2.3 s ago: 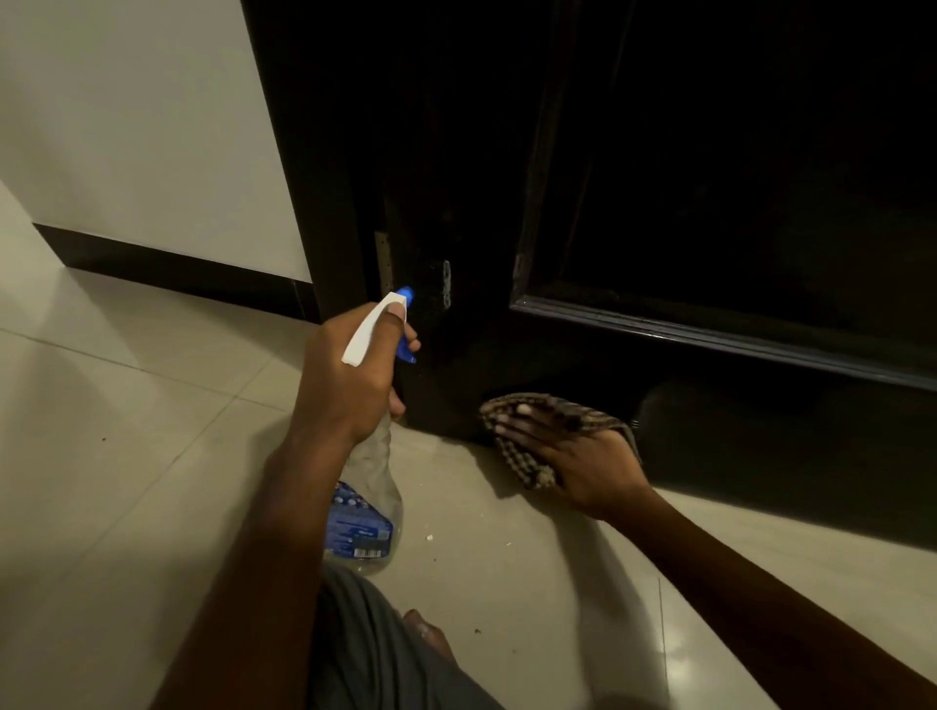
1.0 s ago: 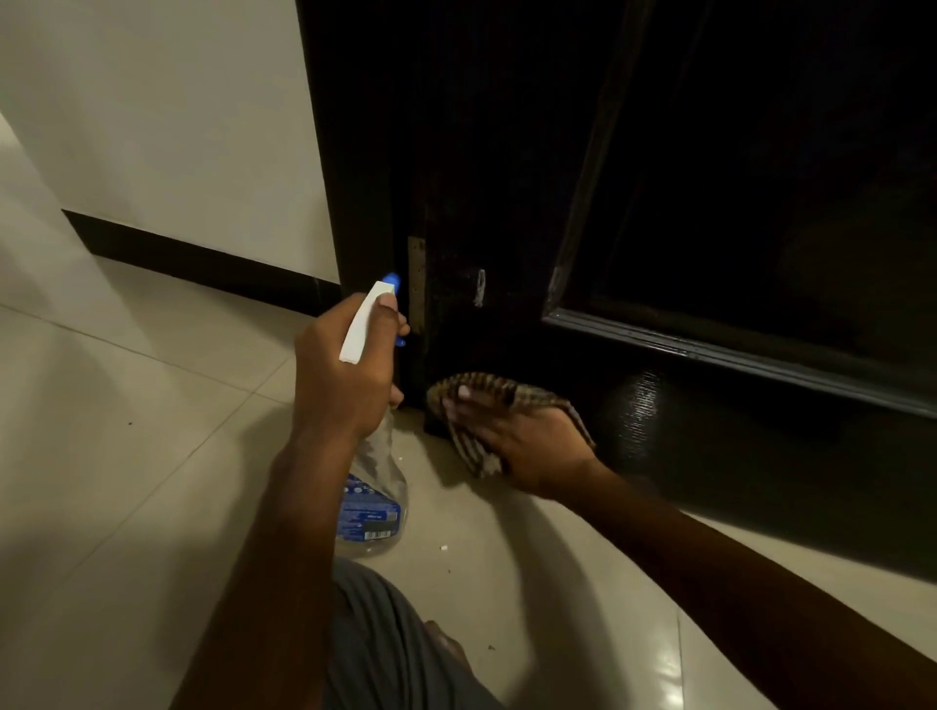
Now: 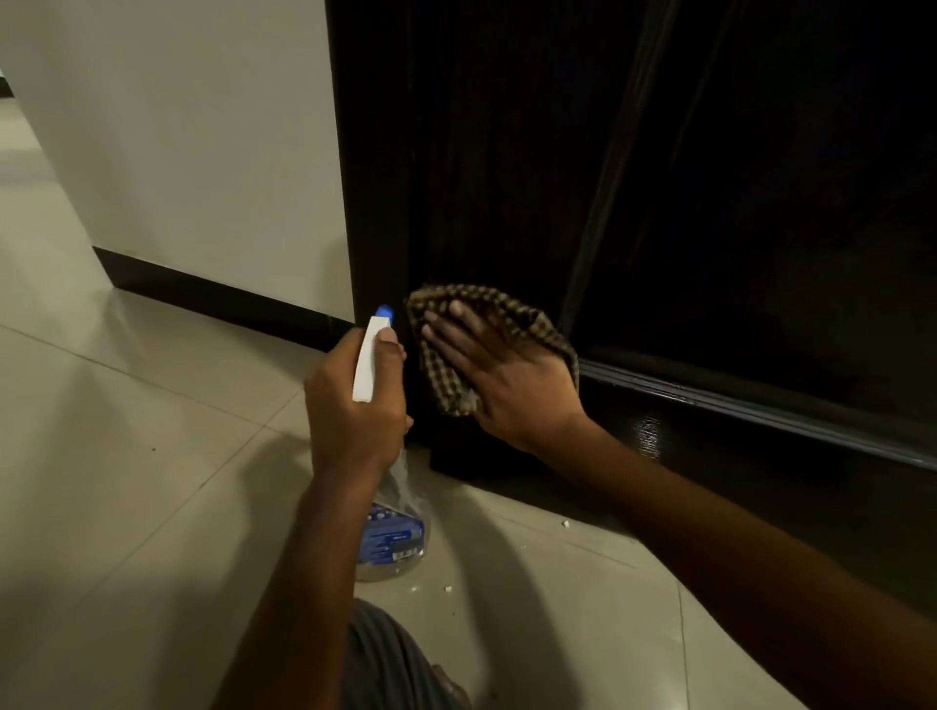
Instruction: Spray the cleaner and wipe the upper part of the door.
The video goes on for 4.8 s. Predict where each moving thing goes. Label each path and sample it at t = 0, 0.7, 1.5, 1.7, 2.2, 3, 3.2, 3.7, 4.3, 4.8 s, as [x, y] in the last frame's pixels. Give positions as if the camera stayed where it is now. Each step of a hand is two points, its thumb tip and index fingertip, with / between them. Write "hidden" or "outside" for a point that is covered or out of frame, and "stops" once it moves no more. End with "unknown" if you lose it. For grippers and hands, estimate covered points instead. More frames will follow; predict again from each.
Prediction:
clear spray bottle with blue label: [389, 480] [349, 463] [492, 499] [504, 497] [487, 507] [816, 574] [863, 596] [878, 579] [893, 577] [886, 555]
checkered cloth: [480, 340] [503, 228] [710, 424] [787, 445] [610, 398] outside outside outside outside outside
left hand: [386, 332]/[399, 348] [355, 296]/[372, 317] [524, 309]/[540, 340] [533, 306]/[547, 330] [522, 310]/[536, 342] [906, 384]/[883, 427] outside/[936, 450] outside outside outside
right hand: [471, 384]/[438, 323] [470, 289]/[445, 208] [703, 484]/[665, 396] [777, 507]/[732, 417] [610, 458]/[577, 379] outside outside outside [924, 507]/outside outside

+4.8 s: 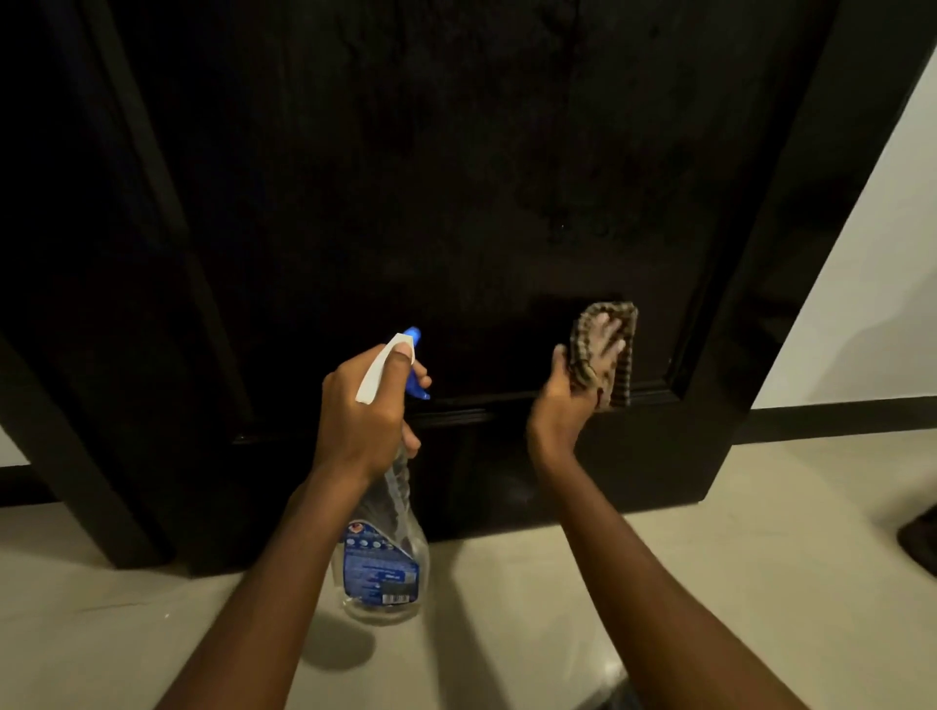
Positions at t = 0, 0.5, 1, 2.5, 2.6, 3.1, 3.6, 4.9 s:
clear spray bottle with blue label: [387, 505] [351, 402] [316, 304] [417, 422] [440, 449] [527, 500] [487, 462] [867, 358]
checkered cloth: [605, 348] [596, 170] [537, 159] [627, 374] [638, 412] [797, 431] [662, 349] outside
left hand: [397, 341]/[423, 379] [363, 183]/[397, 251] [318, 47]/[362, 137] [424, 187]/[454, 251] [456, 220]/[483, 281] [571, 284]/[581, 334] [500, 281]/[522, 323] [935, 230]/[919, 269]
right hand: [556, 346]/[608, 321] [551, 230]/[541, 149] [503, 223]/[476, 139] [624, 366]/[593, 359] [660, 392]/[619, 375] [832, 413]/[786, 387] [642, 352]/[628, 349] outside

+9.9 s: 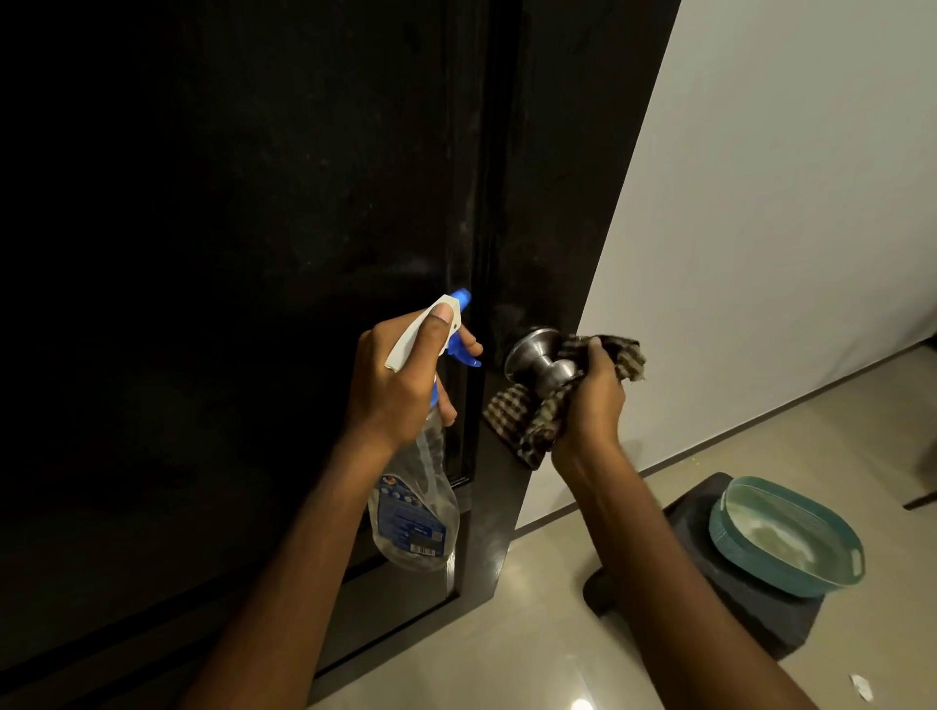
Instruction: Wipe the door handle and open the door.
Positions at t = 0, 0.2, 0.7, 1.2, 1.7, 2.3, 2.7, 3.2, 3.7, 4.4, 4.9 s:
clear spray bottle with blue label: [417, 466] [418, 462] [417, 462] [414, 461] [416, 462] [413, 466] [416, 470] [417, 462] [421, 464] [446, 465] [471, 499]
checkered cloth: [556, 401] [562, 366] [548, 406] [542, 370] [547, 419] [553, 353] [552, 413] [536, 369] [608, 398] [529, 422] [627, 398]
left hand: [440, 307]/[470, 346] [436, 308]/[470, 346] [442, 306]/[470, 345] [441, 310]/[470, 349] [441, 310]/[471, 350] [434, 311]/[466, 350] [434, 311]/[467, 352] [433, 311]/[468, 348] [437, 309]/[472, 346] [437, 308]/[465, 339] [443, 341]/[473, 356]
right hand: [582, 344]/[564, 343] [507, 396]/[516, 350] [578, 355]/[556, 356] [518, 390]/[534, 355] [575, 369]/[547, 361] [540, 351]/[548, 350] [566, 370]/[549, 375] [517, 386]/[535, 360] [631, 372]/[610, 359] [564, 385]/[527, 386] [650, 367]/[620, 365]

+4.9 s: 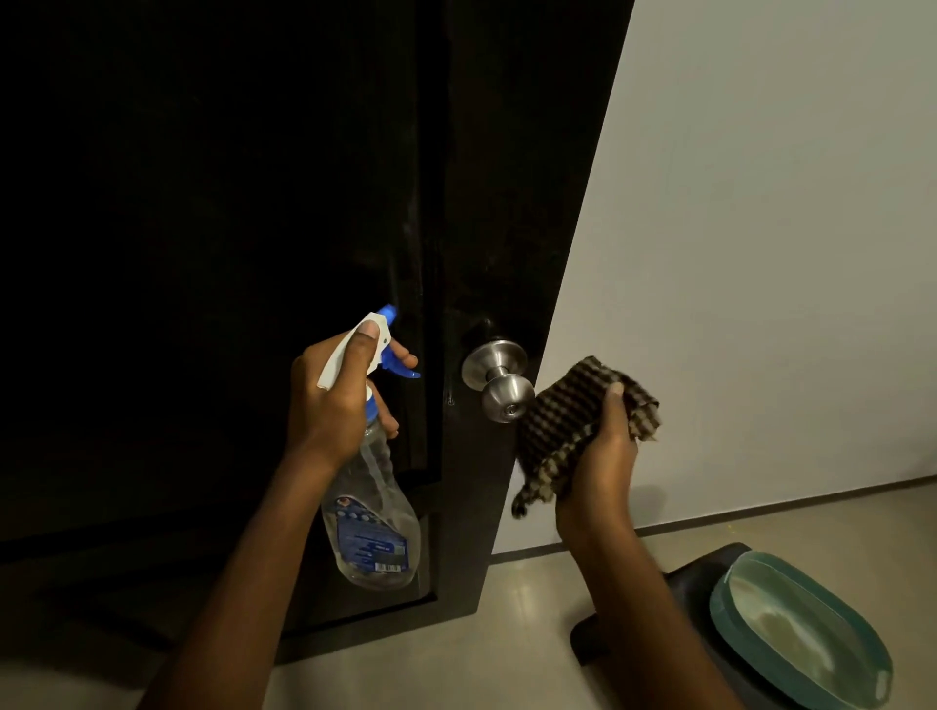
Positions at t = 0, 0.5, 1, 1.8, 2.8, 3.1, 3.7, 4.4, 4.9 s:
clear spray bottle with blue label: [366, 476] [369, 461] [362, 482] outside hidden hidden hidden hidden hidden
checkered cloth: [578, 422] [547, 440] [562, 348] [607, 478] outside outside hidden hidden hidden
dark wooden door with silver knob: [263, 307] [263, 307] [249, 291] [236, 370] outside outside hidden hidden hidden
left hand: [366, 324]/[405, 345] [387, 310]/[421, 347] [390, 326]/[425, 367] [473, 562]/[501, 565] unknown
right hand: [603, 394]/[582, 388] [596, 406]/[573, 406] [558, 303]/[534, 305] [609, 420]/[572, 429] outside outside unknown

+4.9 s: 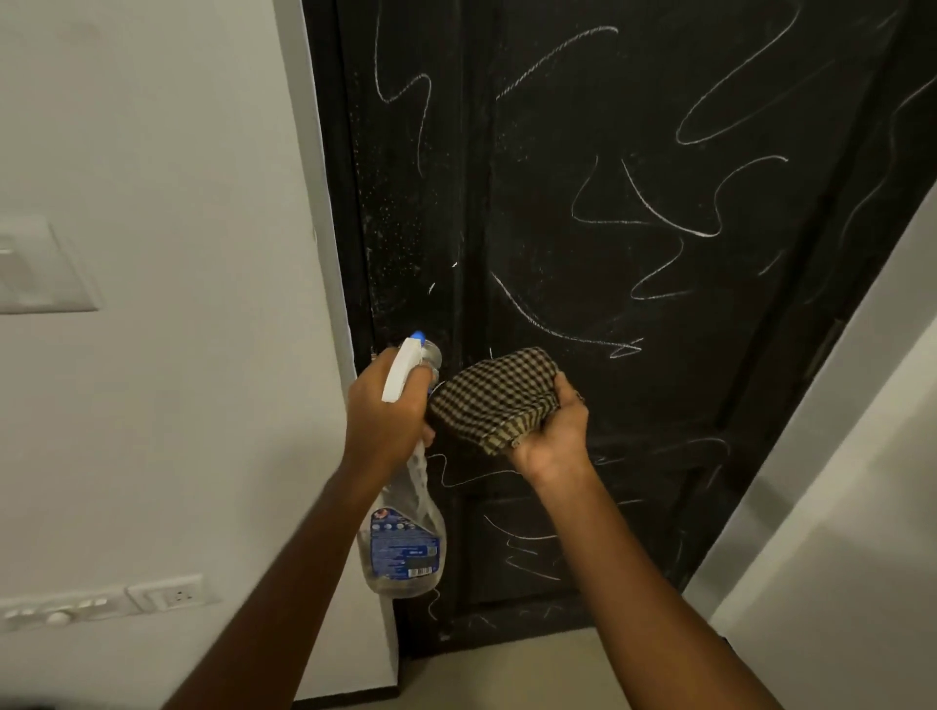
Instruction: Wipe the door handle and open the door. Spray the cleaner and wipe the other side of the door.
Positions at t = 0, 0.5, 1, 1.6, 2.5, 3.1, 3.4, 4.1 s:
clear spray bottle with blue label: [404, 490] [483, 347] [457, 149] outside outside outside outside outside
checkered cloth: [498, 398] [582, 239] outside outside outside outside outside outside
left hand: [415, 365]/[404, 355] [484, 214]/[499, 226] outside outside outside outside outside outside
right hand: [548, 374]/[506, 376] [598, 218]/[577, 216] outside outside outside outside outside outside

